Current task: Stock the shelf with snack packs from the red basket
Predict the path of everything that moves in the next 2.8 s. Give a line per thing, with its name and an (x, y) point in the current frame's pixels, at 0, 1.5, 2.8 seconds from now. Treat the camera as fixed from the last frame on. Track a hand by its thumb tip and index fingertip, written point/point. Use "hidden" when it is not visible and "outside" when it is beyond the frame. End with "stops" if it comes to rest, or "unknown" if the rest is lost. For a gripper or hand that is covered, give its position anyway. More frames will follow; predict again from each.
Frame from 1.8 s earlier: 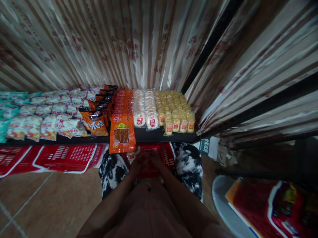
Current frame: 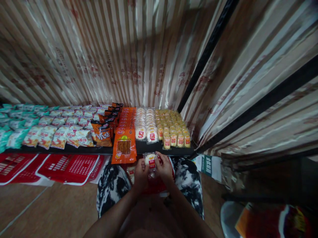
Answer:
round white cake pack with red label: (151, 162) (143, 137) (142, 136)
left hand: (148, 164)/(148, 162) (144, 154)/(143, 142) (147, 148)/(144, 141)
right hand: (156, 158)/(156, 153) (147, 142)/(150, 132) (153, 147)/(151, 138)

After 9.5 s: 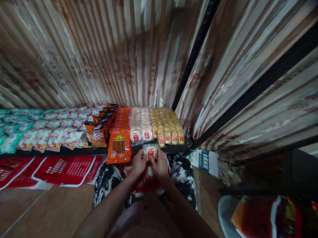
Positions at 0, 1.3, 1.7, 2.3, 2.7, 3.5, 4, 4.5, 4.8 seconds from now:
round white cake pack with red label: (150, 153) (147, 137) stops
left hand: (145, 154)/(147, 155) (145, 147)/(143, 138) (145, 152)/(147, 144) (141, 151)/(142, 143) (141, 151)/(141, 143) (141, 155)/(141, 148) (132, 156)/(134, 145) (79, 149)/(78, 138) (80, 145)/(80, 135)
right hand: (152, 157)/(156, 147) (148, 147)/(150, 138) (148, 151)/(147, 141) (149, 150)/(147, 142) (147, 150)/(145, 143) (146, 150)/(147, 142) (147, 151)/(146, 143) (117, 170)/(120, 160) (102, 185)/(108, 172)

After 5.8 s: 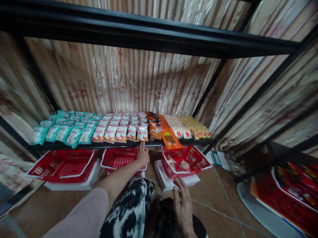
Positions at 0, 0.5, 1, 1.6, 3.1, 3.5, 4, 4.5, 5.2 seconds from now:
left hand: (147, 156)/(148, 149) (134, 160)/(137, 154) (122, 150)/(126, 145) (121, 162)/(127, 156) (96, 161)/(98, 156) (71, 162)/(74, 157) (66, 172)/(70, 166) (74, 148)/(75, 139) (81, 137)/(81, 130)
right hand: (175, 189)/(174, 180) (149, 171)/(151, 164) (139, 143)/(139, 140) (140, 141)/(139, 139) (112, 145)/(111, 141) (97, 135)/(96, 133) (93, 139)/(90, 137) (80, 136)/(78, 134) (82, 131)/(83, 129)

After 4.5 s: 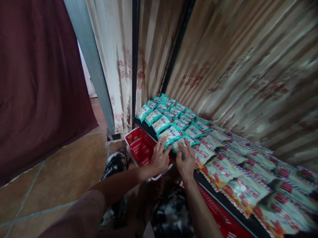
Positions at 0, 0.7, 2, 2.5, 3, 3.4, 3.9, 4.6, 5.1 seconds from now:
left hand: (166, 157)/(172, 147) (176, 147)/(181, 137) (175, 156)/(179, 145) (173, 153)/(177, 142) (172, 152)/(177, 142) (172, 155)/(177, 146) (169, 158)/(176, 148) (165, 142)/(168, 133) (162, 138)/(162, 129)
right hand: (180, 150)/(178, 144) (183, 142)/(184, 138) (177, 151)/(178, 148) (181, 149)/(181, 149) (182, 151)/(182, 151) (179, 155)/(181, 153) (179, 158)/(180, 155) (178, 153)/(179, 150) (179, 137)/(178, 132)

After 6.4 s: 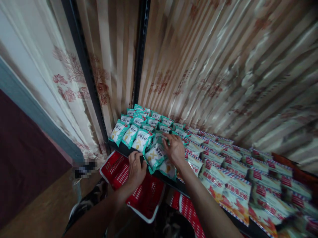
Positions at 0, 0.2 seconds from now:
right hand: (162, 138)/(161, 134) (165, 146)/(165, 142)

